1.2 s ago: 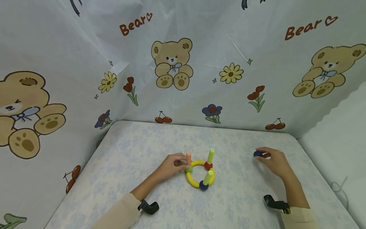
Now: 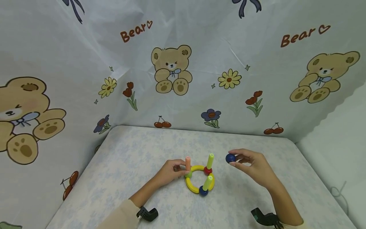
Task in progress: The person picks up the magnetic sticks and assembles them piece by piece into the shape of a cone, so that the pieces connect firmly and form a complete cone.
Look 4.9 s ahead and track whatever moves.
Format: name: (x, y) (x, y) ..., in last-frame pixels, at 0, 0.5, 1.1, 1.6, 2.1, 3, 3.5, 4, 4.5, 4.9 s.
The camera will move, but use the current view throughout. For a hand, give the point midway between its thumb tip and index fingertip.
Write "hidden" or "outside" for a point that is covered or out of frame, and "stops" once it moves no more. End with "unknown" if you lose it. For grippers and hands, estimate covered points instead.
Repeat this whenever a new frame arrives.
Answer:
blue magnetic ball: (230, 158) (223, 164) (217, 171) (214, 174) (212, 174) (209, 172) (206, 168) (203, 166) stops
right hand: (233, 159) (225, 164) (218, 171) (214, 176) (213, 177) (210, 174) (207, 170) (204, 168) stops

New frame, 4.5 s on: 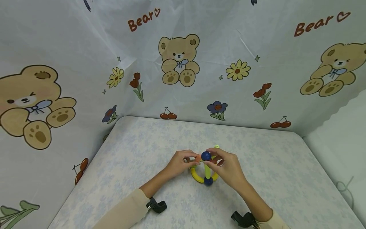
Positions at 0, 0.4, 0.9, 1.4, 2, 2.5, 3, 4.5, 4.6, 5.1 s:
light green magnetic stick: (216, 151) (216, 151) (216, 151) (216, 151) (216, 153) (216, 153) (214, 155) (214, 159) stops
right hand: (208, 158) (208, 157) (223, 150) (225, 152) (220, 153) (219, 152) (216, 155) (214, 158) stops

